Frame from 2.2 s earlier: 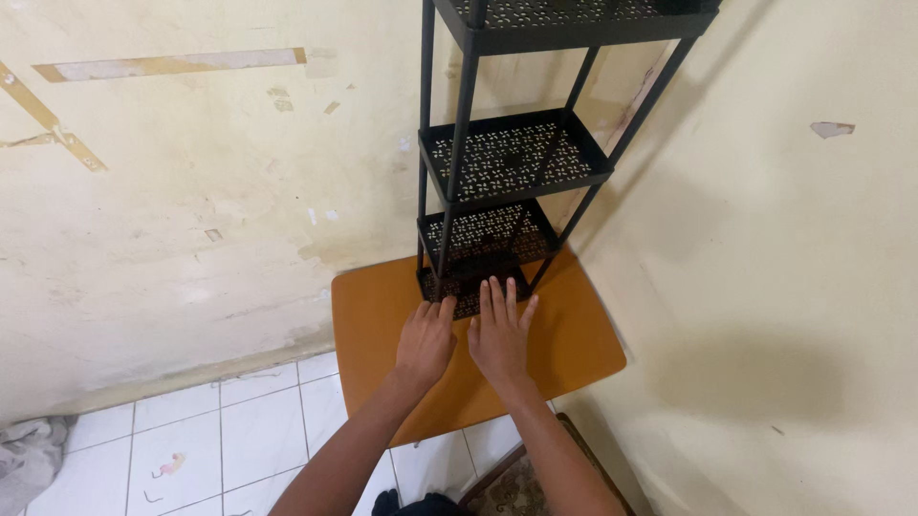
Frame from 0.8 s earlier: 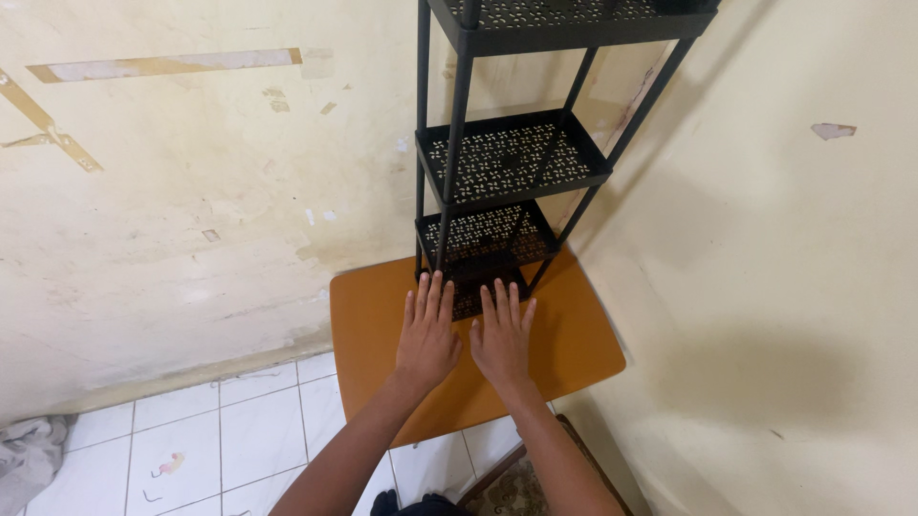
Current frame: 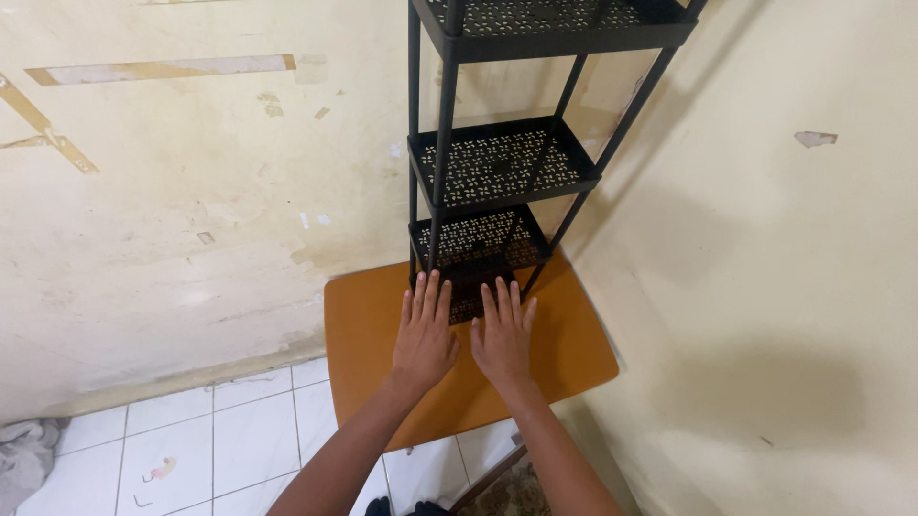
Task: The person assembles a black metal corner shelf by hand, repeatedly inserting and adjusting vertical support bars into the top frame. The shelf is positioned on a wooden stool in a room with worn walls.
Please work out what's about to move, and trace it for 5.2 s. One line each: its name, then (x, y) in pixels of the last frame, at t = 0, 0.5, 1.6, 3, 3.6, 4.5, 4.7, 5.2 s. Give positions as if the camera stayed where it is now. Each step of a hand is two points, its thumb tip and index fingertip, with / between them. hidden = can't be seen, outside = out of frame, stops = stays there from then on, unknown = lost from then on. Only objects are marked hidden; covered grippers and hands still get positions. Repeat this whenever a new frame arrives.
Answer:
black tiered shelf rack: (511, 129) (511, 129) outside outside outside outside outside outside
left hand: (453, 335)/(444, 283) (436, 266)/(428, 202) outside outside outside outside outside outside
right hand: (477, 319)/(486, 287) (494, 246)/(508, 204) outside outside outside outside outside outside

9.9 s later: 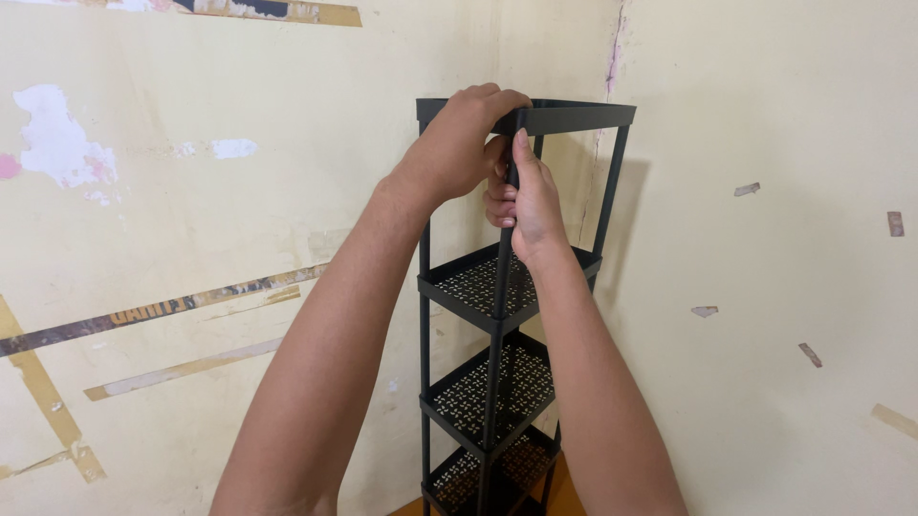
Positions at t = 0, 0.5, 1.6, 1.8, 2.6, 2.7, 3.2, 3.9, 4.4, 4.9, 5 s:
right hand: (528, 128)/(505, 175) (531, 125)/(511, 177) (542, 115)/(512, 177) (551, 121)/(513, 178) (547, 120)/(511, 178) (549, 122)/(512, 178) (546, 122)/(509, 178) (541, 129)/(505, 181) stops

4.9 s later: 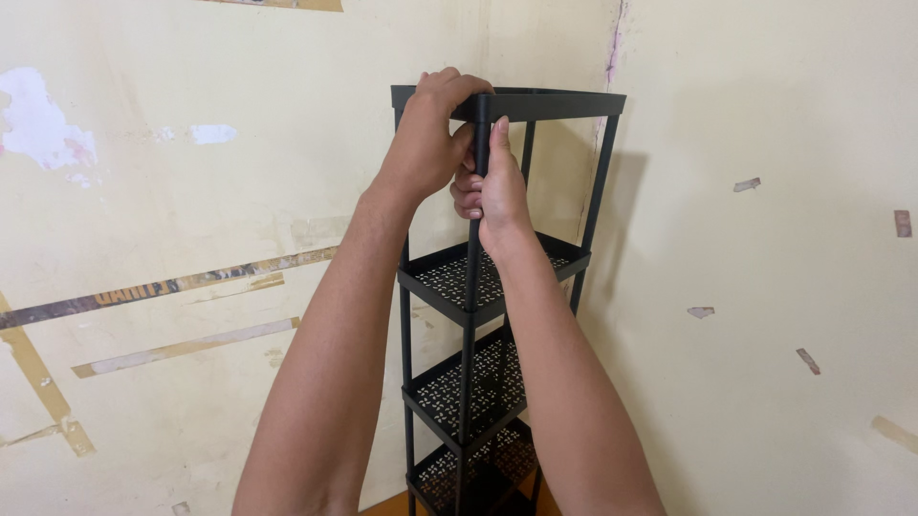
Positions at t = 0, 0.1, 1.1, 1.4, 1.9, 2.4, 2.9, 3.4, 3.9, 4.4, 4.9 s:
black tiered shelf rack: (488, 311) (488, 312) (475, 308) (473, 307) (469, 309) (475, 311) stops
right hand: (510, 118)/(476, 166) (510, 117)/(476, 167) (516, 122)/(477, 168) (512, 117)/(481, 172) (515, 118)/(481, 172) (500, 116)/(477, 167) (485, 131)/(478, 137) (482, 133)/(479, 142) (482, 132)/(476, 133) (480, 142)/(478, 149) (487, 140)/(492, 122)

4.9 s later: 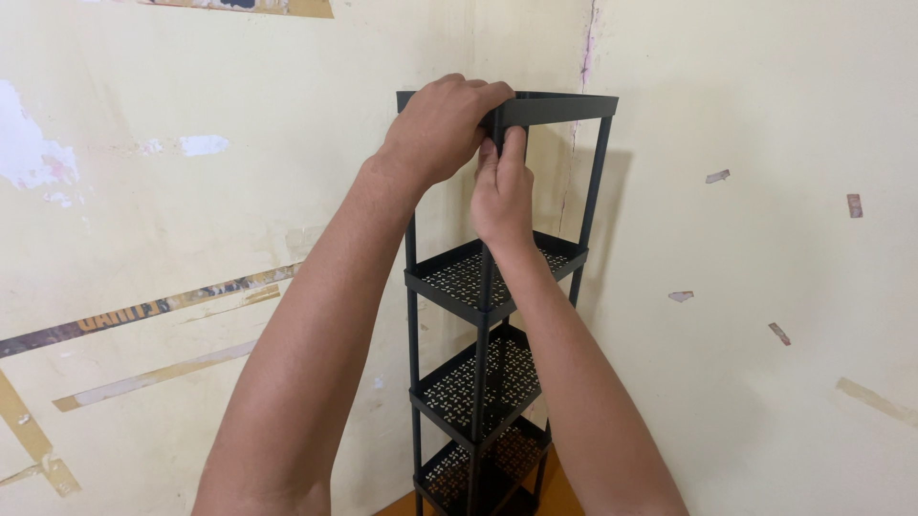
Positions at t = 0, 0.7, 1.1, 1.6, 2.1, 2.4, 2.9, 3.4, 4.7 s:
black tiered shelf rack: (491, 308) (482, 312) (479, 308) (470, 307) (460, 311) (460, 309) (459, 309) (459, 312) (474, 313)
left hand: (480, 121)/(501, 97) (491, 127)/(518, 100) (488, 133)/(479, 81) (463, 119)/(523, 157) (463, 113)/(496, 174) (471, 104)/(492, 172) (470, 104)/(492, 168) (474, 101)/(499, 157) (482, 155)/(475, 166)
right hand: (491, 140)/(493, 121) (505, 138)/(499, 147) (506, 153)/(489, 156) (533, 138)/(527, 69) (517, 131)/(484, 93) (521, 130)/(495, 107) (516, 123)/(500, 114) (517, 128)/(494, 109) (524, 179)/(535, 150)

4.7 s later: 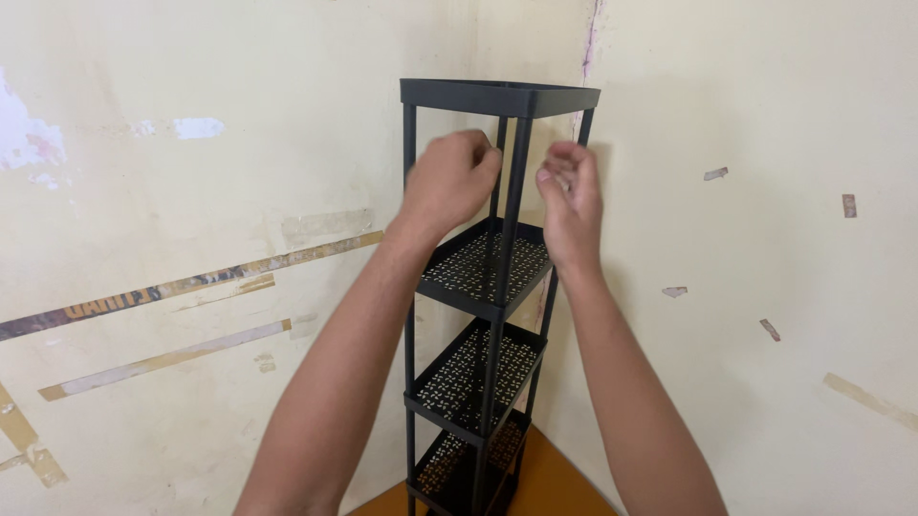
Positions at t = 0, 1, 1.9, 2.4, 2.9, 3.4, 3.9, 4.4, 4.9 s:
left hand: (499, 147)/(490, 157) (513, 116)/(534, 92) (524, 122)/(516, 101) (518, 121)/(512, 103) (527, 122)/(502, 107) (520, 124)/(503, 107) (524, 122)/(508, 107) (521, 122)/(507, 115) (516, 124)/(509, 115)
right hand: (539, 172)/(551, 144) (527, 180)/(505, 217) (514, 172)/(501, 210) (519, 160)/(502, 199) (514, 165)/(501, 205) (524, 161)/(505, 206) (495, 212)/(508, 256) (490, 211)/(491, 239) (522, 158)/(502, 194)

